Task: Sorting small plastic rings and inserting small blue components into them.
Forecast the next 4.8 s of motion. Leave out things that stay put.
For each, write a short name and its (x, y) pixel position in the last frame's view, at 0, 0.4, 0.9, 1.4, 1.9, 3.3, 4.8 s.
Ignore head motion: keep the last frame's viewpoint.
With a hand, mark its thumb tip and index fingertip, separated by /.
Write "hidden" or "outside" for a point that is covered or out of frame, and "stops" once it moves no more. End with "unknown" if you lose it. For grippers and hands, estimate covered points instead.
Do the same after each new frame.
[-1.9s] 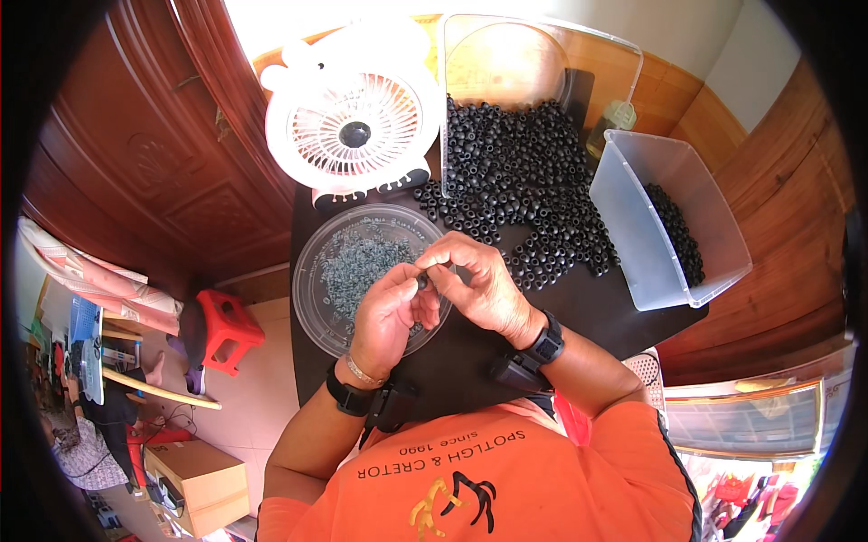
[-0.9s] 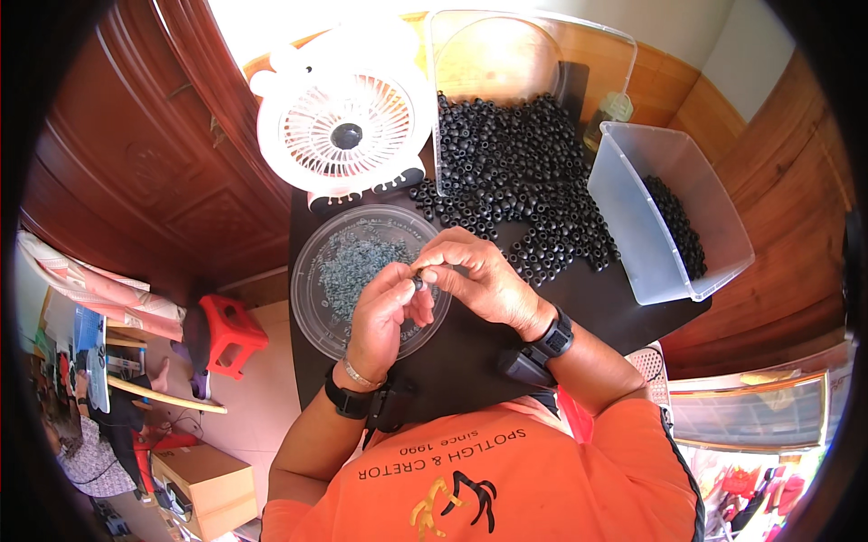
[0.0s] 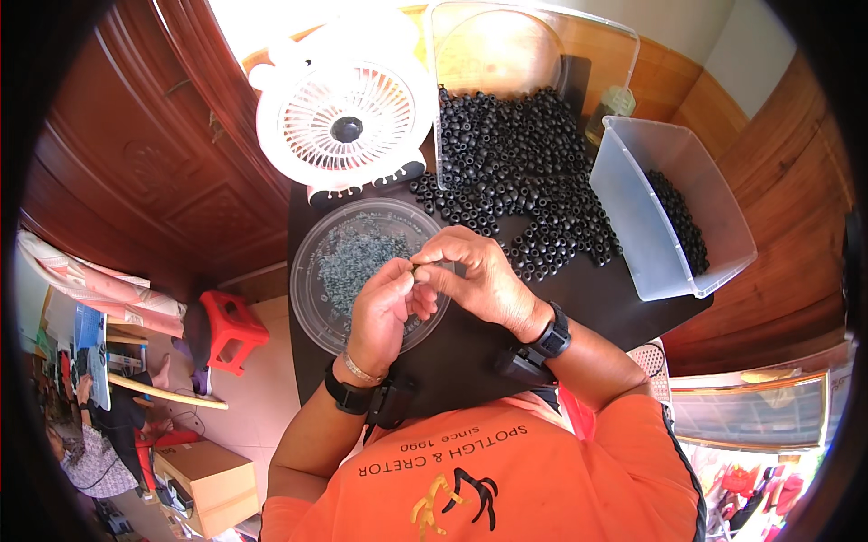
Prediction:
right hand: (421, 279)/(417, 266) (423, 284)/(417, 260) (422, 285)/(417, 263) (422, 285)/(420, 265) (555, 177)/(571, 159) (437, 285)/(429, 268) (426, 285)/(418, 261)

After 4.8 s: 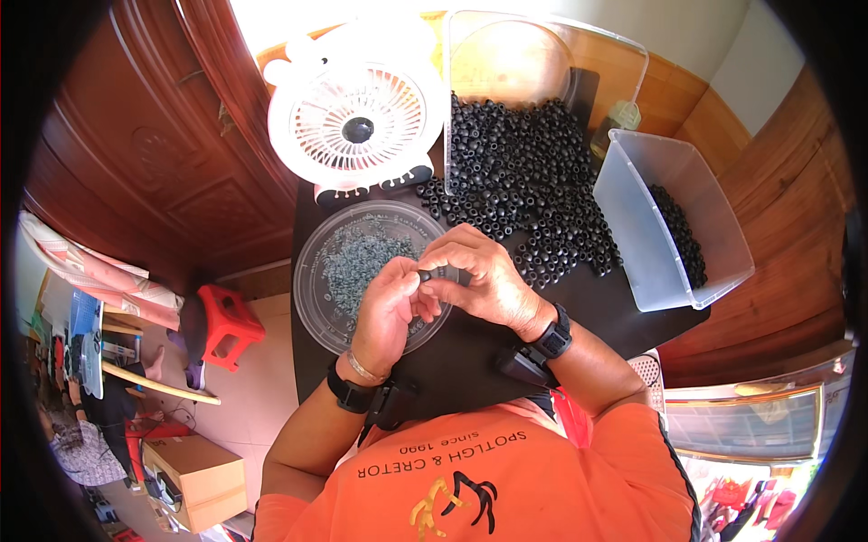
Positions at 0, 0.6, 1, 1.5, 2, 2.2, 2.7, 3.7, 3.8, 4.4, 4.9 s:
small black plastic ring: (423, 275) (430, 279) (425, 279) (377, 254) (385, 257) (393, 261) (418, 272) (416, 274) (416, 275) (416, 277) (408, 273)
left hand: (410, 272)/(423, 277) (417, 275)/(430, 279) (413, 277)/(429, 277) (367, 255)/(380, 256) (374, 259)/(388, 260) (382, 263)/(396, 265) (407, 271)/(421, 276) (405, 273)/(422, 274) (405, 273)/(422, 274) (404, 275)/(422, 281) (397, 272)/(411, 279)
right hand: (430, 288)/(424, 264) (437, 286)/(431, 269) (434, 289)/(428, 268) (429, 295)/(430, 290) (425, 306)/(428, 297) (430, 284)/(430, 273) (429, 273)/(426, 264) (428, 286)/(430, 279) (427, 286)/(429, 277) (438, 275)/(440, 263) (504, 230)/(508, 227)

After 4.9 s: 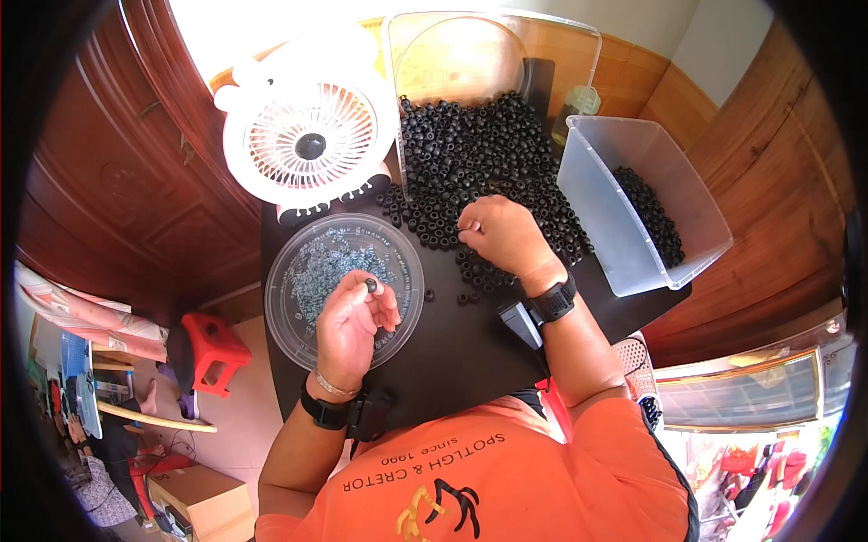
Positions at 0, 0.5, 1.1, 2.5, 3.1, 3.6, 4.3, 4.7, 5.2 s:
small black plastic ring: (372, 285) (373, 287) (375, 287) (384, 292) (380, 292) (383, 291) (395, 294) (396, 293) (387, 290)
left hand: (361, 285)/(375, 290) (362, 286)/(376, 292) (365, 287)/(379, 295) (371, 288)/(385, 296) (367, 288)/(384, 297) (371, 291)/(387, 298) (385, 291)/(395, 299) (387, 291)/(400, 296) (379, 289)/(394, 292)
right hand: (467, 230)/(471, 226) (501, 211)/(502, 208) (476, 222)/(481, 218) (425, 264)/(421, 261) (396, 281)/(392, 282) (398, 279)/(389, 278) (400, 278)/(399, 290) (399, 280)/(398, 288) (395, 287)/(396, 279)

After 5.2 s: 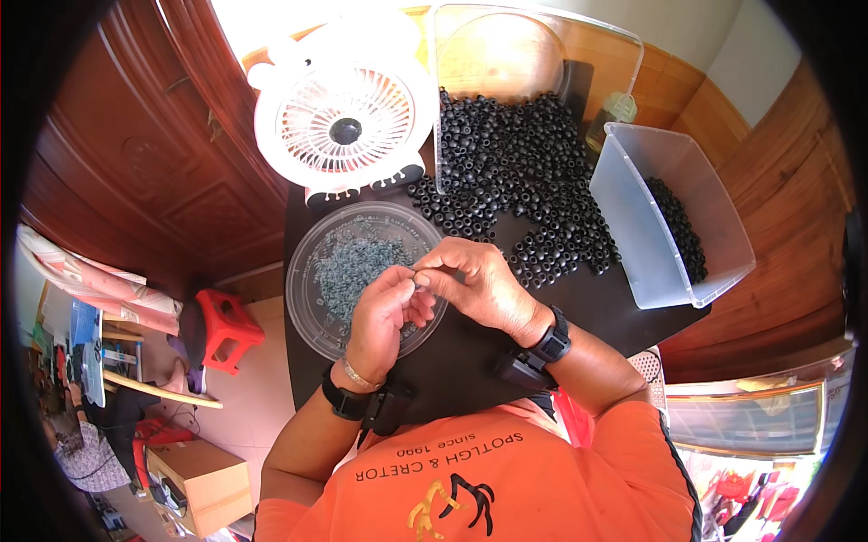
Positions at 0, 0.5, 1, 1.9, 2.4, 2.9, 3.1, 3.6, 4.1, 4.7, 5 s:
small black plastic ring: hidden hidden hidden hidden (493, 214) (426, 280) (424, 282) (419, 283) (411, 277) (417, 274) (420, 278)
right hand: (423, 280)/(425, 272) (423, 288)/(421, 268) (422, 289)/(421, 273) (523, 199)/(525, 192) (498, 224)/(498, 215) (435, 289)/(423, 277) (434, 283)/(425, 276) (434, 285)/(431, 276) (421, 287)/(423, 270) (424, 279)/(427, 270) (427, 281)/(426, 276)

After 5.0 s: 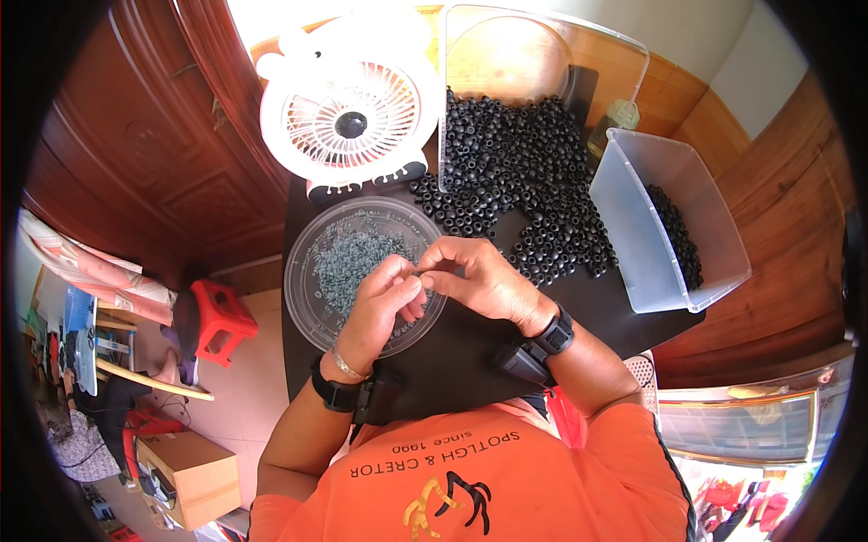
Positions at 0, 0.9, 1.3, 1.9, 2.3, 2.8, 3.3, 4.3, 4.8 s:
small black plastic ring: (419, 275) (362, 248) (362, 245) (386, 252) (382, 255) (397, 261) (392, 260) (361, 250) (400, 264)
left hand: (412, 277)/(420, 283) (351, 247)/(369, 256) (351, 242)/(369, 252) (372, 251)/(393, 261) (366, 253)/(388, 263) (387, 258)/(402, 271) (387, 260)/(403, 271) (351, 250)/(368, 257) (388, 262)/(405, 271)
right hand: (426, 278)/(425, 273) (419, 297)/(417, 291) (422, 281)/(423, 278) (408, 242)/(398, 235) (403, 255)/(392, 257) (405, 255)/(400, 253) (403, 263)/(393, 257) (406, 295)/(405, 286) (409, 257)/(405, 255)

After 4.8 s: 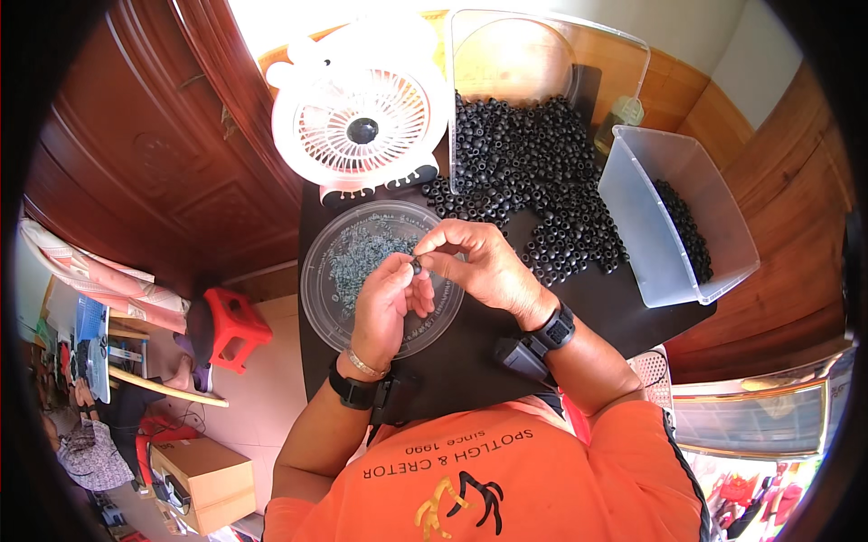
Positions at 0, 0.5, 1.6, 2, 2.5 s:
right hand: (425, 258)/(421, 256) (423, 266)/(414, 259) (415, 259)/(416, 260) (408, 278)/(413, 253) (421, 274)/(421, 252)

